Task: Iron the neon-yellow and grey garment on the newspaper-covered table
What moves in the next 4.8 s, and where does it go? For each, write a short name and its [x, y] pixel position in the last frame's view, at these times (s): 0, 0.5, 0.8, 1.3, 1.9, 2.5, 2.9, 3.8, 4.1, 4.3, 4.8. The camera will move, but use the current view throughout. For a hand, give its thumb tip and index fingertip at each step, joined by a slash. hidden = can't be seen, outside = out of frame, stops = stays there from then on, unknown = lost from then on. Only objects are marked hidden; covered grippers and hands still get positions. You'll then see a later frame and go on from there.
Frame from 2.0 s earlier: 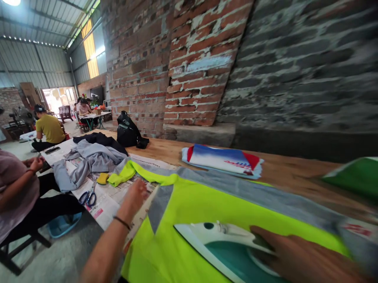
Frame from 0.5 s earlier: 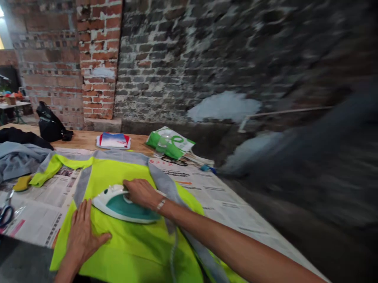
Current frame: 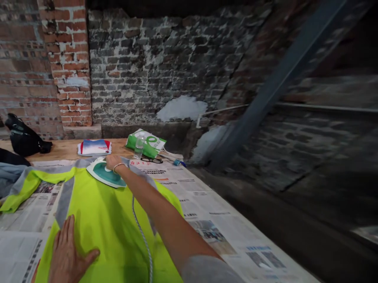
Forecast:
white and teal iron: [106, 174] [116, 210] [115, 202] [120, 179] [119, 204] [118, 173] [112, 184] [111, 177] [116, 190] [120, 201] [127, 236]
left hand: [89, 245]/[71, 217] [96, 253]/[72, 220] [96, 255]/[75, 226] [95, 262]/[75, 231] [80, 173]/[76, 170] [84, 170]/[82, 165] [81, 220]/[70, 198] [77, 234]/[69, 199] [78, 234]/[69, 198] [77, 234]/[70, 199] [74, 235]/[68, 206]
right hand: [105, 166]/[108, 161] [114, 199]/[113, 195] [115, 189]/[113, 185] [121, 170]/[120, 167] [122, 192]/[118, 191] [118, 165]/[118, 163] [111, 176]/[110, 175] [112, 168]/[112, 165] unknown

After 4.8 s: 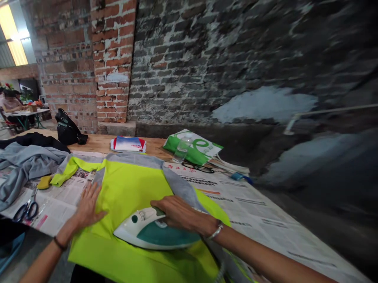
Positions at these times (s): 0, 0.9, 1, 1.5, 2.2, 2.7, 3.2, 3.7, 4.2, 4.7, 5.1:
white and teal iron: [156, 230] [149, 231] [148, 231] [141, 179] [149, 222] [147, 202] [149, 206] [150, 210] [148, 212] [148, 172] [146, 192]
left hand: [104, 213]/[100, 189] [133, 252]/[107, 225] [134, 252]/[106, 225] [135, 255]/[109, 226] [136, 253]/[108, 226] [133, 253]/[108, 225] [137, 258]/[109, 225] [134, 254]/[108, 224] [132, 253]/[108, 222] [141, 257]/[113, 228] [136, 257]/[110, 226]
right hand: [163, 218]/[159, 216] [142, 215]/[147, 211] [138, 212]/[145, 208] [133, 165]/[140, 166] [138, 207]/[145, 204] [140, 190]/[147, 186] unknown

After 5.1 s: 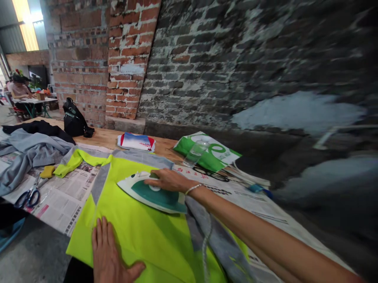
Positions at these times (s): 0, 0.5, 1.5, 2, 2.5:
white and teal iron: [152, 193] [157, 230] [159, 205] [155, 222] [155, 173]
right hand: [144, 182]/[152, 181] [147, 218]/[157, 214] [153, 192]/[160, 191] [145, 208]/[153, 204] [146, 160]/[155, 161]

